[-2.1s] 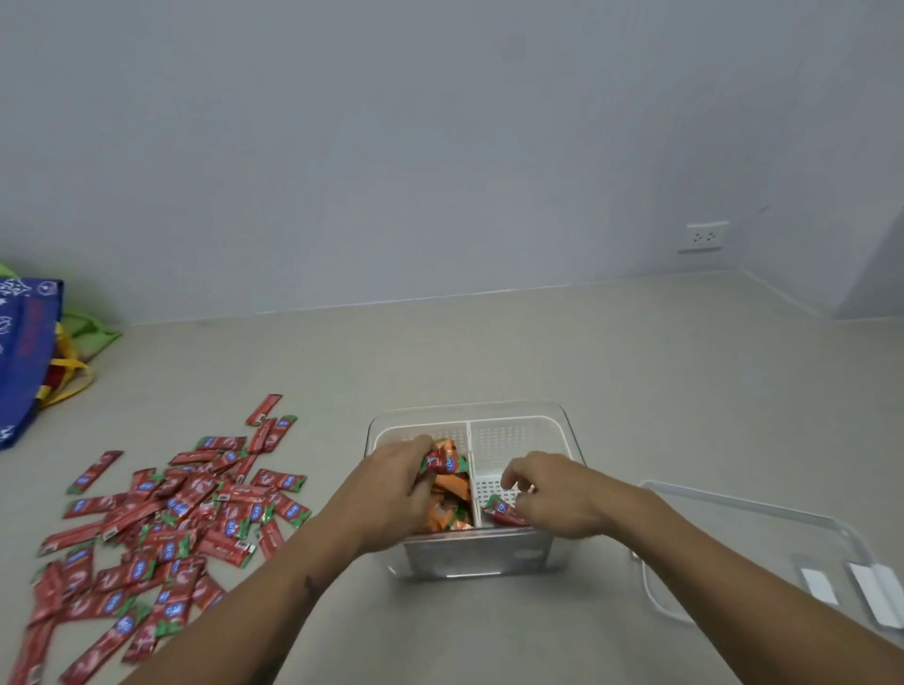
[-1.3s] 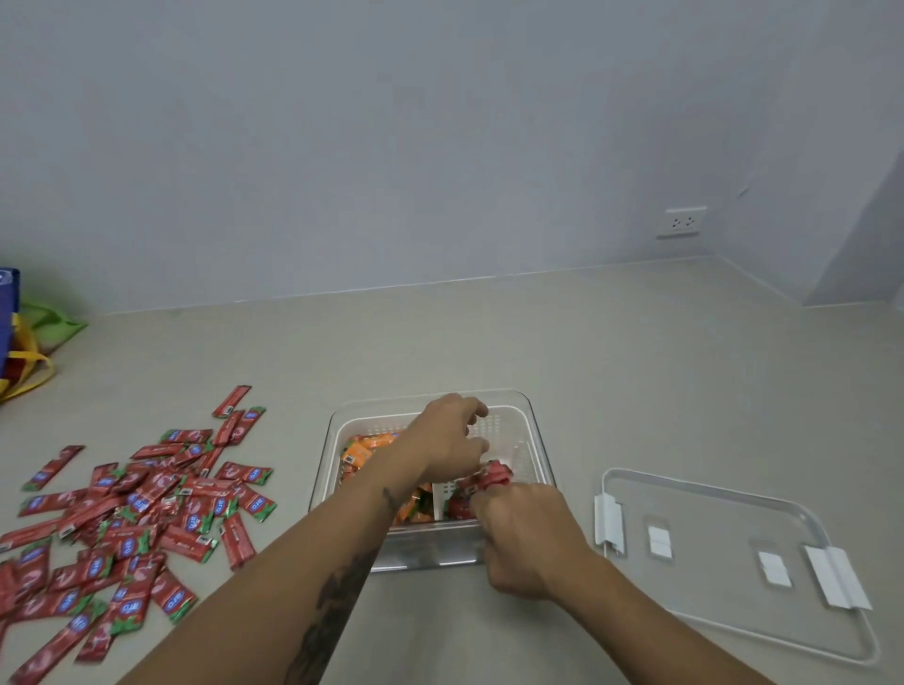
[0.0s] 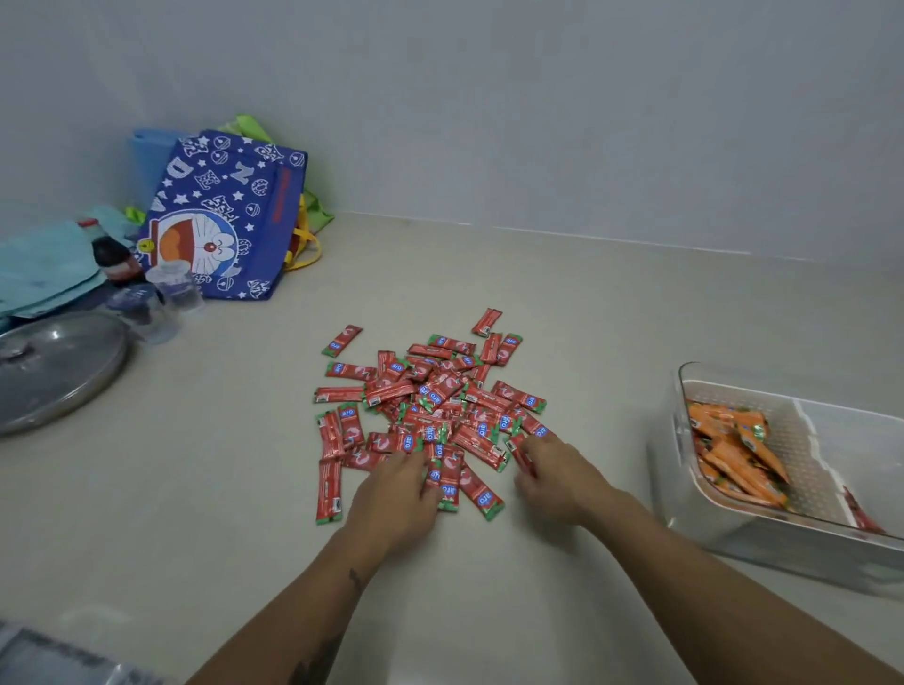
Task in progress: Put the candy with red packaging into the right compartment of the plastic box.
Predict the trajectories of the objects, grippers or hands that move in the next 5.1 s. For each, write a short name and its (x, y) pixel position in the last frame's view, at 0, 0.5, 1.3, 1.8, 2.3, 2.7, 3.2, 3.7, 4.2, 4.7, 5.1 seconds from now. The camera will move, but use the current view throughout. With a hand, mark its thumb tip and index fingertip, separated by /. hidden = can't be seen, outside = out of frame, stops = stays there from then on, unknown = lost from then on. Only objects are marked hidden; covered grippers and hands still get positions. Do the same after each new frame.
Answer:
bunch of red candy packets: hidden (438, 453) (428, 442) (402, 484) (333, 469) (350, 470) (546, 424) (859, 446) outside outside hidden
bunch of red candy packets: (521, 452) (497, 424) (479, 481) (468, 450) (425, 455) (456, 454) (670, 411) (901, 483) outside hidden hidden
left hand: (442, 482)/(424, 449) (444, 470)/(440, 431) (443, 433)/(440, 426) (399, 492)/(390, 464) (337, 477)/(324, 465) (331, 494)/(328, 466) (521, 448)/(543, 431) (848, 465)/(863, 450) outside (895, 437)/outside (741, 422)/(775, 422)
right hand: (516, 473)/(518, 461) (490, 438)/(501, 408) (488, 480)/(493, 471) (475, 464)/(476, 467) (424, 465)/(430, 442) (459, 469)/(462, 461) (673, 434)/(668, 433) outside outside outside outside/(892, 486)

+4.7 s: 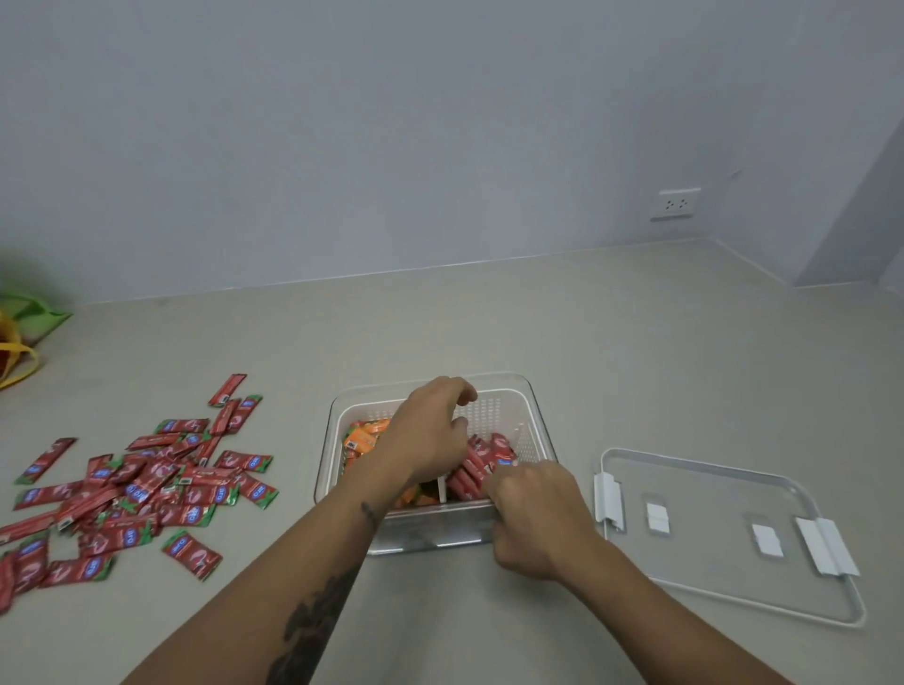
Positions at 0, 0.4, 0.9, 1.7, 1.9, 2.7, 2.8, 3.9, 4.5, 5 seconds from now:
bunch of red candy packets: hidden hidden hidden (98, 537) (122, 535) (130, 524) (134, 526) (129, 543) (124, 518) (301, 439)
bunch of red candy packets: hidden hidden hidden (150, 505) (163, 514) (194, 514) (199, 493) (244, 500) (193, 507) (428, 414)
left hand: (458, 416)/(472, 393) (324, 446)/(348, 438) (76, 544)/(98, 536) (79, 549)/(94, 526) (112, 541)/(126, 504) (123, 532)/(131, 505) (126, 533)/(132, 504) (98, 588)/(115, 547) (107, 543)/(129, 512) (300, 455)/(313, 413)
right hand: (502, 519)/(495, 505) (429, 489)/(418, 467) (155, 530)/(148, 511) (155, 508)/(165, 497) (156, 528)/(177, 493) (193, 513)/(209, 493) (206, 499)/(207, 484) (257, 513)/(263, 495) (202, 523)/(200, 513) (427, 435)/(430, 417)

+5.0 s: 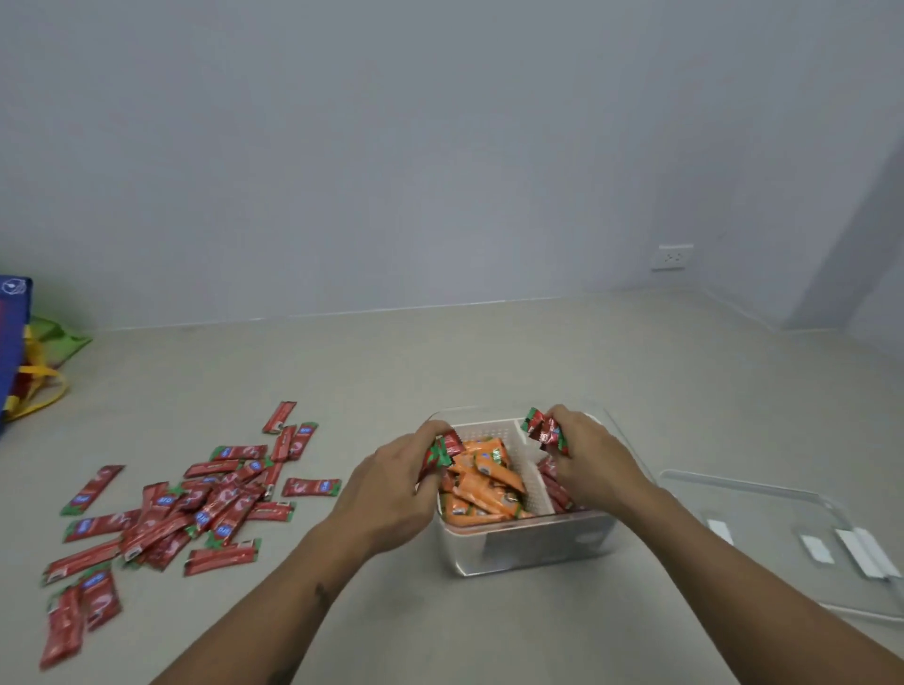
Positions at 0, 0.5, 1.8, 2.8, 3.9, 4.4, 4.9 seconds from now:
bunch of red candy packets: (442, 451) (513, 456) hidden hidden hidden hidden hidden
bunch of red candy packets: (544, 429) (575, 477) hidden hidden hidden hidden hidden
bunch of red candy packets: hidden hidden hidden hidden (153, 546) (114, 595) (237, 515)
bunch of red candy packets: hidden hidden hidden (203, 583) (217, 545) (235, 560) (351, 488)
left hand: (440, 465)/(454, 426) (519, 465)/(520, 454) (345, 489)/(366, 479) (115, 596)/(104, 558) (160, 579)/(158, 564) (117, 632)/(130, 598) (255, 532)/(259, 517)
right hand: (542, 449)/(543, 433) (588, 529)/(575, 498) (425, 489)/(411, 464) (215, 592)/(215, 563) (226, 559)/(234, 523) (242, 575)/(239, 572) (356, 504)/(346, 506)

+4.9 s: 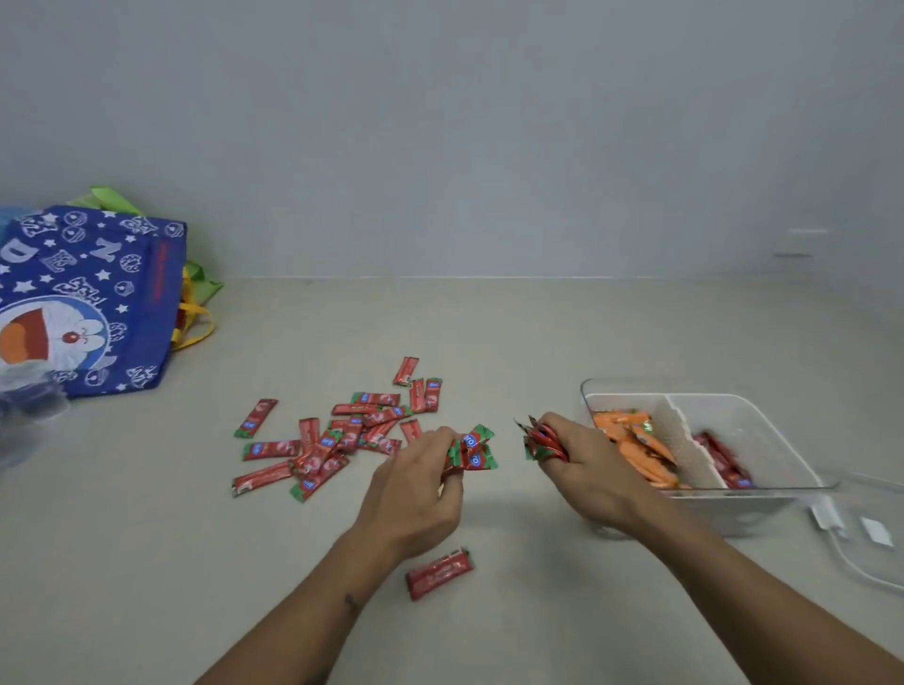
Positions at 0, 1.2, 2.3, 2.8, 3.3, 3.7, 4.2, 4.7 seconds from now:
bunch of red candy packets: (470, 451) (791, 391) (773, 437) hidden hidden hidden hidden hidden
bunch of red candy packets: (544, 441) (761, 452) hidden hidden hidden hidden hidden hidden
bunch of red candy packets: (439, 572) (439, 572) (439, 572) (446, 567) (334, 440) (343, 454) (335, 478) (338, 471)
bunch of red candy packets: hidden hidden hidden (455, 440) (440, 442) (415, 426) (403, 430) (378, 433)
left hand: (456, 470)/(460, 457) (752, 405)/(749, 389) (489, 467)/(514, 461) (445, 567)/(434, 544) (325, 454)/(320, 429) (346, 460)/(327, 443) (328, 484)/(319, 479) (328, 486)/(320, 473)
right hand: (544, 456)/(540, 457) (777, 507)/(762, 489) (604, 429)/(598, 418) (467, 494)/(450, 473) (453, 457)/(451, 437) (405, 439)/(428, 428) (401, 433)/(409, 434) (376, 454)/(389, 421)

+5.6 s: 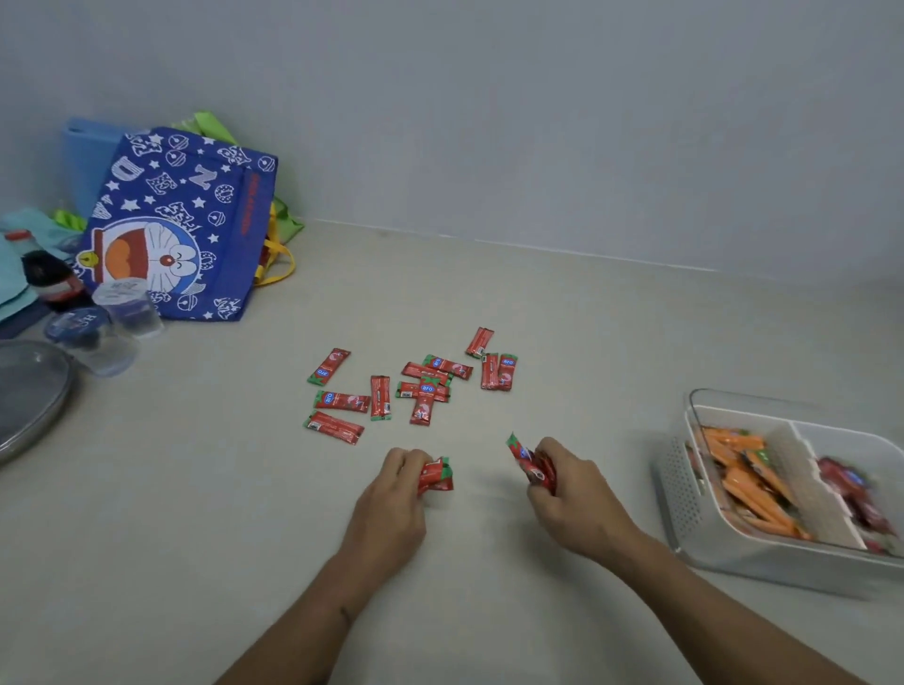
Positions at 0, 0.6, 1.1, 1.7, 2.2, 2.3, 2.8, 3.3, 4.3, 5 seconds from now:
bunch of red candy packets: (435, 476) (704, 446) (840, 483) outside outside outside hidden hidden hidden hidden
bunch of red candy packets: (533, 463) outside (901, 500) outside hidden hidden hidden hidden hidden hidden
bunch of red candy packets: hidden hidden hidden hidden hidden hidden hidden (340, 407) (350, 396) (382, 376)
bunch of red candy packets: hidden hidden hidden hidden hidden hidden hidden (428, 393) (403, 389) (419, 391)
left hand: (417, 494)/(432, 470) (683, 460)/(699, 463) (838, 505)/(845, 483) outside (875, 467)/(879, 458) (857, 474)/(862, 469) (632, 455)/(643, 449) (368, 445)/(385, 435) (345, 405)/(340, 395) (390, 391)/(368, 377)
right hand: (537, 485)/(539, 480) (899, 481)/outside outside/(893, 496) outside outside outside (749, 456)/(734, 443) (494, 454)/(476, 418) (419, 412)/(412, 371) (428, 404)/(428, 387)

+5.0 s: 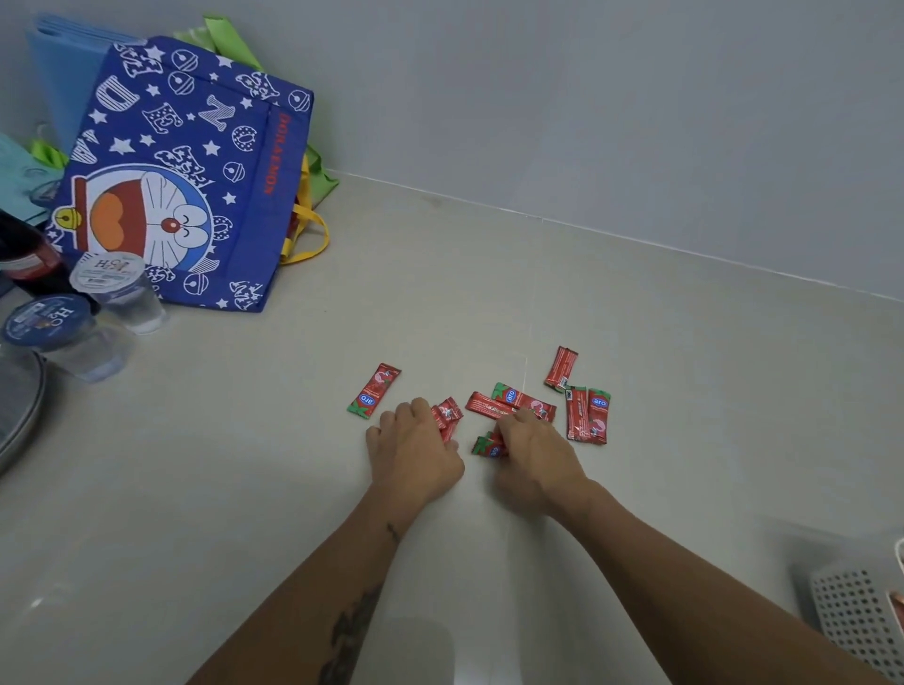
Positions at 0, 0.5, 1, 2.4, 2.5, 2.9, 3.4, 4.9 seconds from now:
bunch of red candy packets: (445, 418) (398, 372) (402, 442) outside outside outside outside hidden
bunch of red candy packets: (493, 443) (486, 412) (493, 455) outside outside outside hidden hidden
left hand: (453, 435)/(424, 411) (392, 392)/(379, 371) (382, 465)/(385, 441) outside outside outside outside (484, 468)/(470, 426)
right hand: (501, 459)/(500, 434) (501, 429)/(500, 400) (507, 476)/(504, 438) outside outside outside outside (566, 415)/(603, 381)

